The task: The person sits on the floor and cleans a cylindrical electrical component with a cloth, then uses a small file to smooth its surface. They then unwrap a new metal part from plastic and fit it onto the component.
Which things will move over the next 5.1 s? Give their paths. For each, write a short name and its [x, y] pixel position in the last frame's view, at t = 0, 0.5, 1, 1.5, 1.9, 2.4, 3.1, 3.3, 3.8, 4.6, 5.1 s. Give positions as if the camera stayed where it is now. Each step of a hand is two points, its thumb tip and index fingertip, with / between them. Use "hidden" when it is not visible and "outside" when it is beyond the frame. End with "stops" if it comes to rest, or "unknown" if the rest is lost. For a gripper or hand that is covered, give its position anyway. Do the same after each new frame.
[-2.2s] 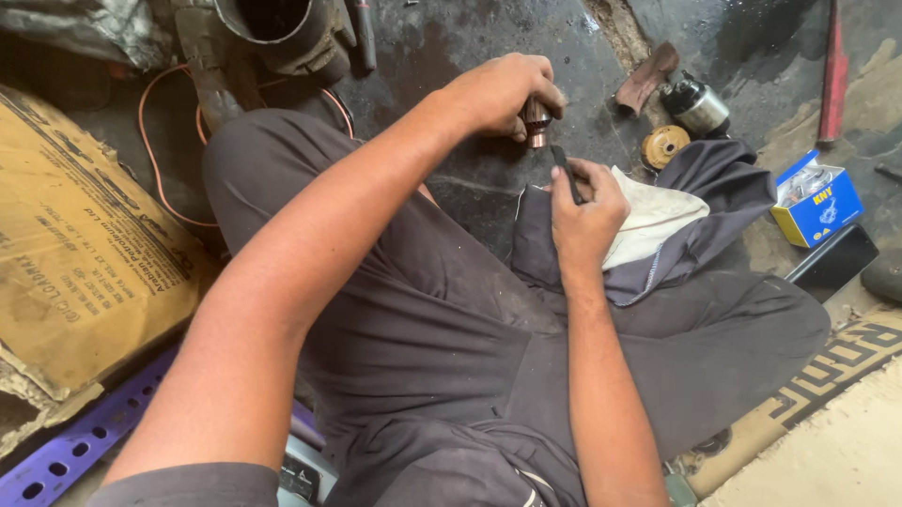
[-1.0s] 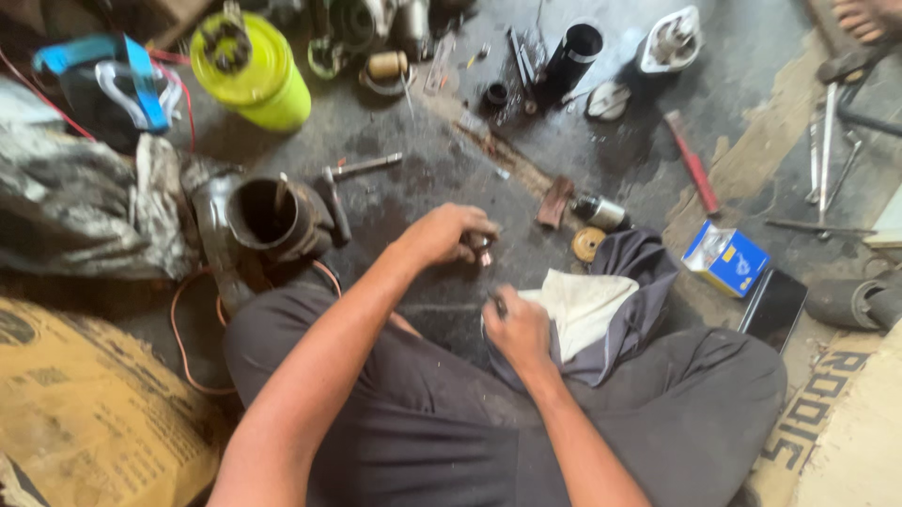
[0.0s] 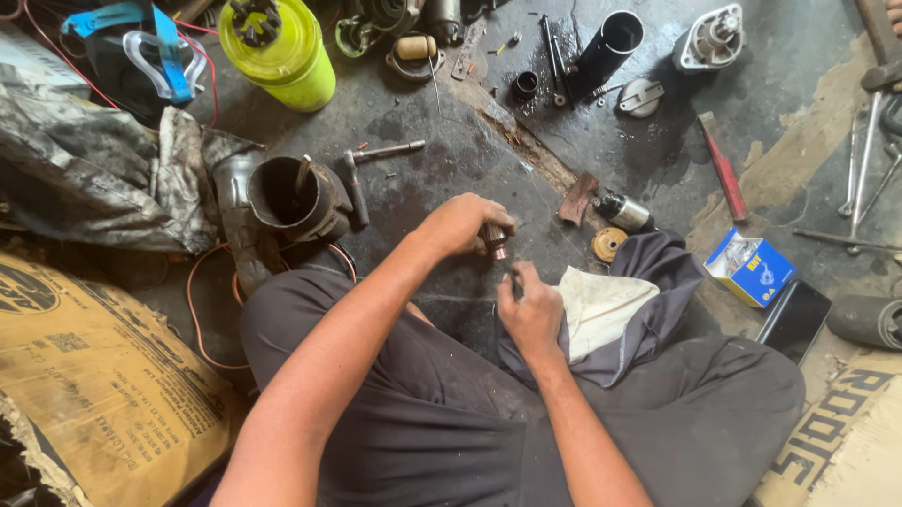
small flat dark file: [514, 282] [519, 275] [511, 293] [520, 268] [513, 272] [518, 267] [531, 276] [522, 264] [518, 266] stops
left hand: [478, 251]/[511, 227] [480, 246]/[509, 226] [480, 245]/[511, 226] [484, 239]/[510, 223] [484, 238]/[511, 224] [490, 233]/[511, 223] [493, 233]/[511, 224] [496, 231]/[511, 223] [499, 241]/[516, 216] stops
right hand: [507, 276]/[513, 264] [510, 264]/[516, 255] [508, 285]/[512, 276] [510, 260]/[517, 249] [507, 269]/[512, 258] [509, 259]/[516, 248] [519, 270]/[524, 260] [512, 256]/[518, 245] [507, 260]/[514, 247] [507, 260]/[514, 249] [506, 268]/[509, 257]

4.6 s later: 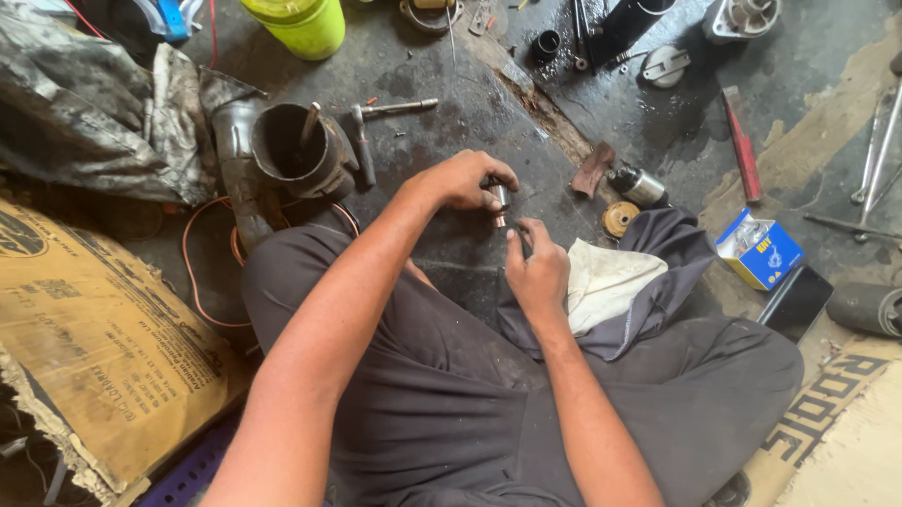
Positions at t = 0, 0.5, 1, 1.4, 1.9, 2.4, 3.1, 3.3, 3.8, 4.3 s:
motor armature with copper commutator: [498, 199] [498, 200] [497, 199] [497, 200] [497, 200] [494, 195] [523, 207] [527, 246] [533, 256] [533, 266]
small flat dark file: [523, 241] [520, 242] [524, 239] [523, 238] [521, 239] [540, 257] [583, 252] [576, 289] [559, 300] [550, 316]
left hand: [499, 210]/[520, 184] [499, 211]/[520, 185] [497, 212]/[518, 186] [497, 213]/[519, 187] [496, 213]/[518, 188] [520, 197]/[522, 175] [541, 193]/[543, 191] [533, 231]/[539, 216] [545, 237]/[546, 222] [549, 250]/[548, 236]
right hand: [513, 231]/[521, 220] [511, 240]/[515, 228] [513, 228]/[520, 218] [511, 229]/[518, 218] [511, 233]/[516, 221] [525, 249]/[533, 238] [579, 260]/[584, 247] [566, 292]/[576, 285] [548, 297]/[558, 294] [541, 307]/[545, 307]

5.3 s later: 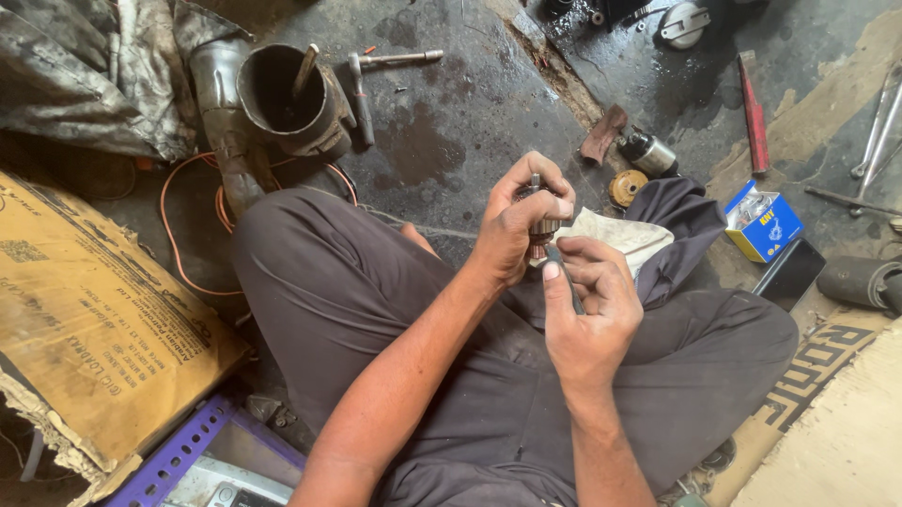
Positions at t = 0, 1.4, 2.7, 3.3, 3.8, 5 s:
motor armature with copper commutator: [541, 227] [529, 221] [551, 204] [548, 218] [521, 188] [536, 202]
small flat dark file: [564, 273] [558, 272] [573, 257] [562, 279] [542, 316] [549, 291]
left hand: [561, 206]/[554, 192] [541, 207]/[547, 192] [569, 150]/[565, 178] [561, 165]/[557, 189] [517, 130]/[524, 151] [547, 145]/[546, 171]
right hand: [550, 266]/[559, 274] [545, 262]/[555, 251] [562, 251]/[574, 232] [549, 269]/[554, 251] [531, 307]/[534, 288] [535, 281]/[537, 267]

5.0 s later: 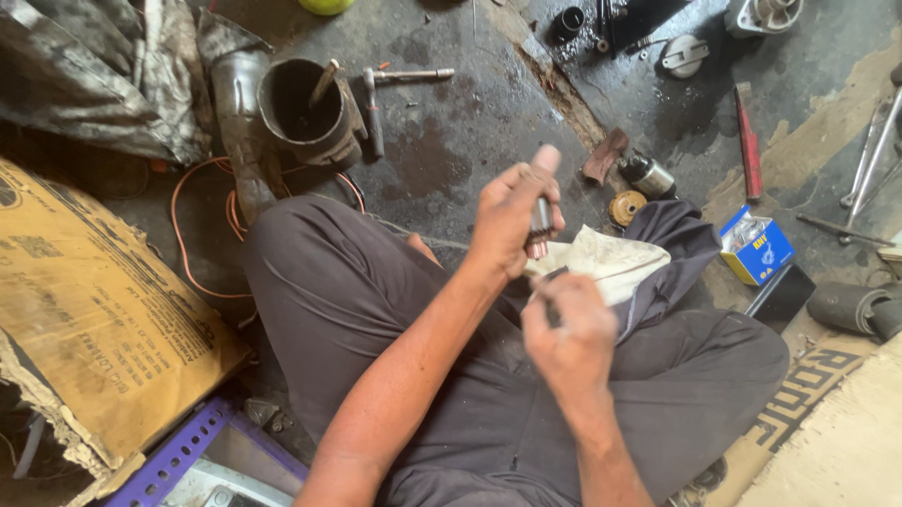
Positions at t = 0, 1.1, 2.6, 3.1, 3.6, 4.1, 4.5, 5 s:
motor armature with copper commutator: [538, 218] [545, 225] [540, 225] [541, 228] [519, 204] [535, 227] [538, 231] [527, 206]
small flat dark file: [548, 306] [562, 292] [585, 288] [576, 280] [534, 322] [581, 284] [575, 281] [535, 319]
left hand: [551, 164]/[549, 189] [557, 165]/[549, 197] [557, 157]/[543, 192] [564, 161]/[553, 198] [518, 139]/[521, 165] [543, 154]/[529, 196] [553, 160]/[537, 199] [529, 125]/[519, 172]
right hand: [536, 295]/[538, 281] [550, 281]/[556, 266] [574, 286]/[587, 265] [559, 273]/[572, 254] [523, 313]/[525, 299] [569, 280]/[580, 261] [561, 273]/[570, 254] [526, 307]/[527, 291]

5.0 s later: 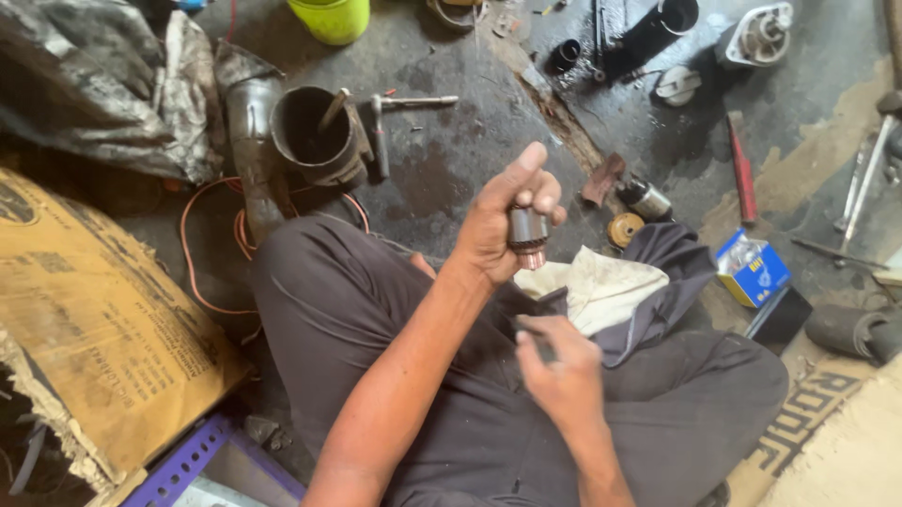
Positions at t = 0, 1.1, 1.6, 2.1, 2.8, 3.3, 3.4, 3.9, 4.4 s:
motor armature with copper commutator: [527, 228] [540, 247] [541, 250] [542, 252] [517, 239] [533, 250] [534, 250] [523, 242] [533, 254]
small flat dark file: [536, 339] [570, 306] [584, 302] [577, 298] [566, 313] [570, 294] [569, 294] [559, 323] [572, 300]
left hand: [529, 151]/[520, 195] [543, 168]/[552, 212] [564, 181]/[556, 218] [566, 185]/[558, 221] [525, 168]/[520, 204] [553, 186]/[548, 218] [553, 184]/[549, 217] [530, 170]/[524, 208] [552, 189]/[550, 222]
right hand: [526, 327]/[528, 311] [557, 298]/[562, 285] [573, 299]/[584, 281] [561, 291]/[572, 273] [558, 314]/[563, 292] [558, 287]/[568, 269] [558, 285]/[566, 267] [546, 316]/[553, 299] [558, 291]/[570, 272]

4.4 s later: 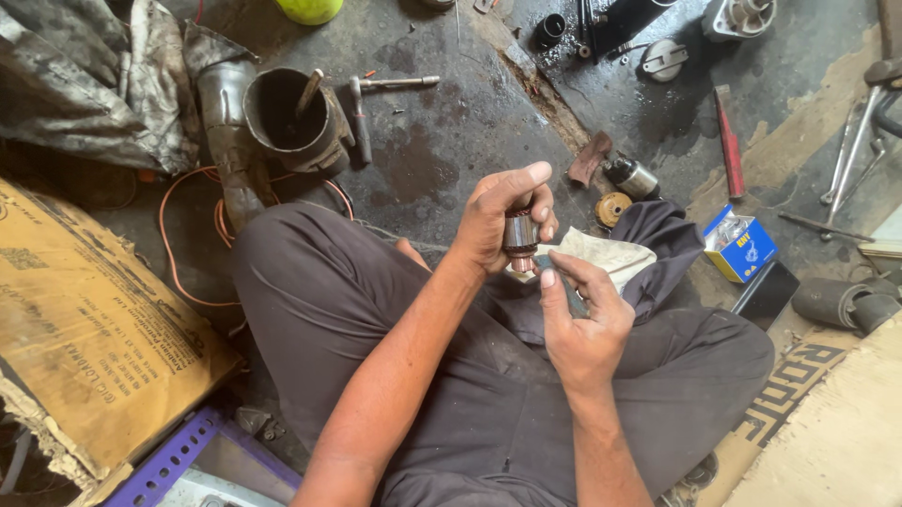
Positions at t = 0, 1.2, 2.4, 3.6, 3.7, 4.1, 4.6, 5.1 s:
motor armature with copper commutator: [520, 235] [522, 241] [551, 241] [542, 247] [543, 247] [528, 236] [538, 244] [536, 244]
small flat dark file: [560, 280] [563, 284] [582, 262] [562, 298] [563, 301] [556, 321] [565, 295] [563, 295]
left hand: [538, 169]/[536, 203] [535, 176]/[530, 211] [567, 201]/[561, 213] [564, 187]/[556, 220] [563, 187]/[555, 220] [536, 172]/[536, 204] [556, 185]/[551, 215] [557, 184]/[551, 214]
right hand: [546, 272]/[558, 253] [552, 278]/[560, 261] [577, 271]/[585, 264] [550, 288]/[559, 277] [549, 292]/[556, 279] [539, 307]/[546, 296] [552, 286]/[562, 276] [551, 284]/[560, 273]

